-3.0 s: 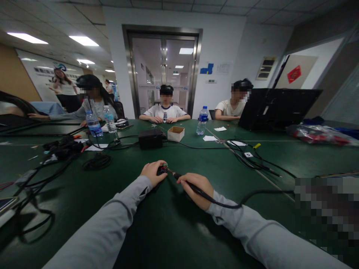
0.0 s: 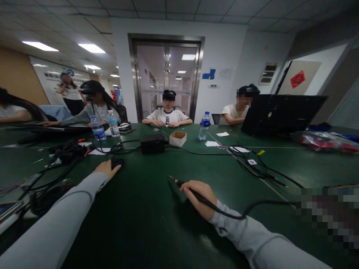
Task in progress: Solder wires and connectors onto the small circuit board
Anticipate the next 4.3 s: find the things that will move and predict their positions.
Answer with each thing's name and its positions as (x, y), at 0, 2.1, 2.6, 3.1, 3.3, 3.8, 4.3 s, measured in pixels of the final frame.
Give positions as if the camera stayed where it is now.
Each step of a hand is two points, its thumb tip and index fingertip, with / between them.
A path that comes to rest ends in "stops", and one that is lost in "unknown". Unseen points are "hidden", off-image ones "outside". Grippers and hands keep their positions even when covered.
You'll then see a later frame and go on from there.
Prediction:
coiled black cable with small circuit board: hidden (158, 196) (158, 196) (158, 196) (158, 196) (163, 190) (162, 191)
right hand: (185, 187)/(181, 193) (189, 184)/(184, 189) stops

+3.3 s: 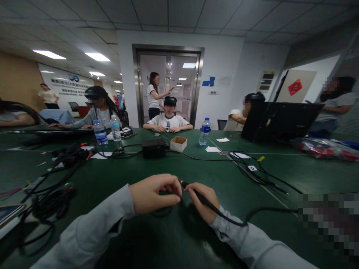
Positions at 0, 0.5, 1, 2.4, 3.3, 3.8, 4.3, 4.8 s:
soldering iron: (194, 192) (195, 191) (196, 192) (191, 196) stops
coiled black cable with small circuit board: (162, 205) (165, 195) (163, 196) (159, 198) stops
left hand: (181, 200)/(180, 198) (174, 186)/(168, 177) (166, 181)/(164, 178) (164, 184)/(166, 179) stops
right hand: (190, 189)/(185, 193) (191, 187)/(186, 191) (191, 188)/(186, 191) (188, 193)/(183, 198) stops

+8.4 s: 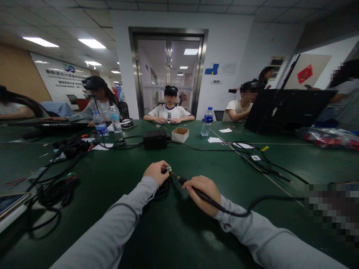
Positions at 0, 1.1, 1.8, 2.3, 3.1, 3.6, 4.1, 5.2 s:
coiled black cable with small circuit board: (57, 191) (57, 191) (57, 191) (75, 188) (167, 174) stops
coiled black cable with small circuit board: (162, 189) (164, 183) (114, 162) (101, 162) stops
left hand: (167, 173)/(169, 170) (168, 184)/(165, 168) (128, 170)/(123, 163) (96, 191)/(87, 188) (174, 176)/(167, 159) (171, 179)/(171, 167) stops

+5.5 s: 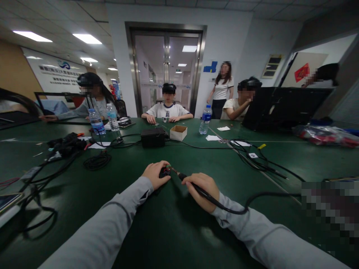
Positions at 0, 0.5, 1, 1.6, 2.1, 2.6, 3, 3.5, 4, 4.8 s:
coiled black cable with small circuit board: (164, 173) (163, 173) (164, 172) (163, 172) (163, 172) (163, 172) (163, 172) (163, 172) (163, 172) (145, 176)
left hand: (169, 177)/(169, 166) (169, 177)/(169, 166) (169, 177)/(169, 167) (169, 177)/(169, 167) (168, 177)/(169, 166) (168, 177)/(169, 166) (169, 177)/(169, 166) (168, 177)/(169, 166) (168, 177)/(169, 166) (149, 178)/(151, 166)

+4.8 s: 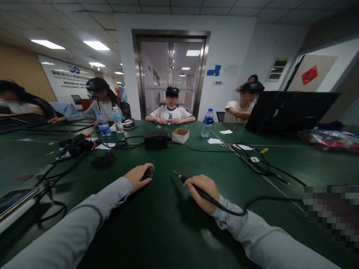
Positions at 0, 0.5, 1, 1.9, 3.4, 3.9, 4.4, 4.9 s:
coiled black cable with small circuit board: (148, 174) (72, 185) stops
coiled black cable with small circuit board: (104, 161) (104, 161) (113, 158) (159, 176) (161, 182) stops

